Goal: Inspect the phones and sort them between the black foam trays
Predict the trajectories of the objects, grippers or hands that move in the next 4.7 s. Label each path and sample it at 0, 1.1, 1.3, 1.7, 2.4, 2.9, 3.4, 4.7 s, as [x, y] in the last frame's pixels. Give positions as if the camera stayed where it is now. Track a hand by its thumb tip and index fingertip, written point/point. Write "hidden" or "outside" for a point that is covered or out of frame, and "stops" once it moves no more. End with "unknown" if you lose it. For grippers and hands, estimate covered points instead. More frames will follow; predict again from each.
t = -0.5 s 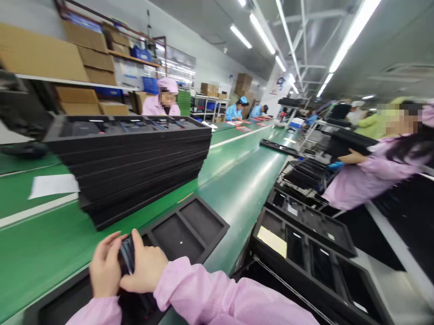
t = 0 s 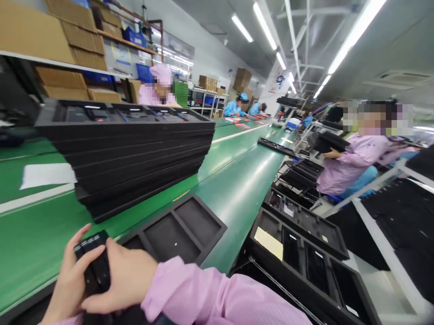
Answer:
dark smartphone: [86, 266] [107, 282] [106, 284] [107, 281] [111, 281] [112, 280] [111, 280] [112, 285]
dark smartphone: [93, 265] [114, 275] [113, 278] [114, 275] [119, 275] [119, 275] [119, 274] [119, 279]
dark smartphone: [100, 263] [121, 269] [120, 272] [122, 269] [126, 269] [126, 269] [126, 268] [127, 273]
dark smartphone: [106, 260] [127, 264] [127, 266] [128, 263] [132, 264] [132, 264] [132, 263] [133, 267]
left hand: [104, 238]/[93, 221] [111, 234]/[112, 229] [108, 231]/[114, 229] [97, 228]/[117, 228] [99, 228]/[116, 229] [98, 227]/[115, 230] [90, 230]/[116, 228] [93, 232]/[99, 227]
right hand: [78, 310]/[104, 242] [104, 255]/[110, 226] [103, 254]/[110, 228] [104, 249]/[110, 227] [110, 246]/[119, 230] [116, 240]/[113, 235] [117, 240]/[111, 234] [106, 272]/[107, 239]

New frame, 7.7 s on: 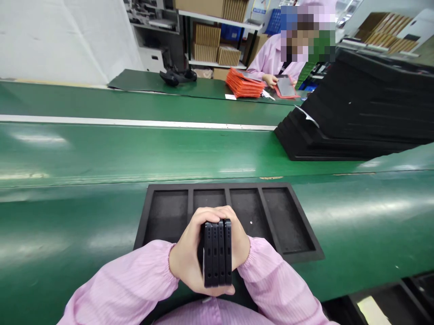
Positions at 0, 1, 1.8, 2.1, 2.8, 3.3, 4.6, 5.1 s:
dark smartphone: [207, 255] [210, 265] [212, 245] [215, 224] [191, 211] [186, 236] [178, 239] [180, 239]
dark smartphone: [215, 255] [217, 265] [220, 245] [222, 225] [197, 213] [193, 234] [186, 237] [187, 238]
dark smartphone: [221, 254] [224, 264] [228, 245] [229, 226] [203, 214] [200, 233] [194, 235] [195, 236]
dark smartphone: [228, 253] [231, 263] [235, 244] [235, 226] [209, 215] [206, 232] [201, 233] [203, 234]
left hand: [240, 306]/[222, 221] outside/[224, 229] [230, 324]/outside [220, 279]/[221, 310] [200, 178]/[204, 171] [188, 194]/[193, 184] [186, 226]/[191, 187] [190, 228]/[192, 188]
right hand: [203, 265]/[212, 223] [202, 267]/[211, 225] [214, 232]/[208, 192] [218, 214]/[209, 189] [197, 190]/[204, 180] [192, 198]/[199, 184] [197, 221]/[197, 184] [193, 223]/[197, 185]

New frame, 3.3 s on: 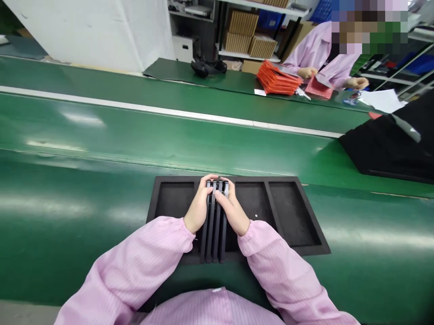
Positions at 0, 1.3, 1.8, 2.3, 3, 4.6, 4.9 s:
dark smartphone: [205, 226] [199, 227] [201, 228] [204, 228] [203, 229] [205, 231] [191, 207]
dark smartphone: [211, 226] [206, 226] [207, 227] [212, 227] [211, 228] [214, 243] [197, 231]
dark smartphone: [218, 226] [212, 224] [213, 226] [219, 227] [218, 228] [225, 262] [215, 237]
dark smartphone: [224, 226] [221, 226] [223, 227] [227, 228] [226, 228] [232, 239] [225, 215]
left hand: [211, 187]/[216, 178] [207, 217]/[216, 181] [211, 219]/[217, 182] [211, 209]/[219, 185] [216, 208]/[217, 186] [226, 297]/[195, 206] [212, 247]/[170, 174]
right hand: [214, 191]/[220, 179] [219, 214]/[221, 178] [214, 215]/[221, 179] [221, 204]/[222, 182] [224, 204]/[220, 181] [199, 261]/[210, 201] [202, 256]/[218, 190]

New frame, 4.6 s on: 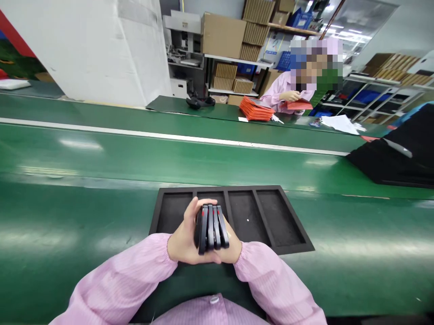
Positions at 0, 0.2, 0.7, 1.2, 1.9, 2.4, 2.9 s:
dark smartphone: [203, 229] [191, 207] [168, 236] [173, 231] [172, 205] stops
dark smartphone: [210, 227] [199, 208] [181, 235] [186, 229] [193, 237] [213, 233] [221, 243]
dark smartphone: [217, 227] [210, 215] [210, 224] [211, 228] [213, 232] [257, 236] [257, 236]
dark smartphone: [224, 227] [218, 212] [222, 221] [224, 223] [227, 226] [243, 214] [263, 213]
left hand: [221, 268]/[196, 197] [208, 227]/[177, 178] [194, 196]/[186, 191] [189, 193]/[176, 191] [213, 209]/[205, 198] [221, 213]/[211, 199] [257, 216]/[246, 187]
right hand: [199, 252]/[206, 203] [201, 246]/[212, 194] [208, 202]/[203, 213] unknown

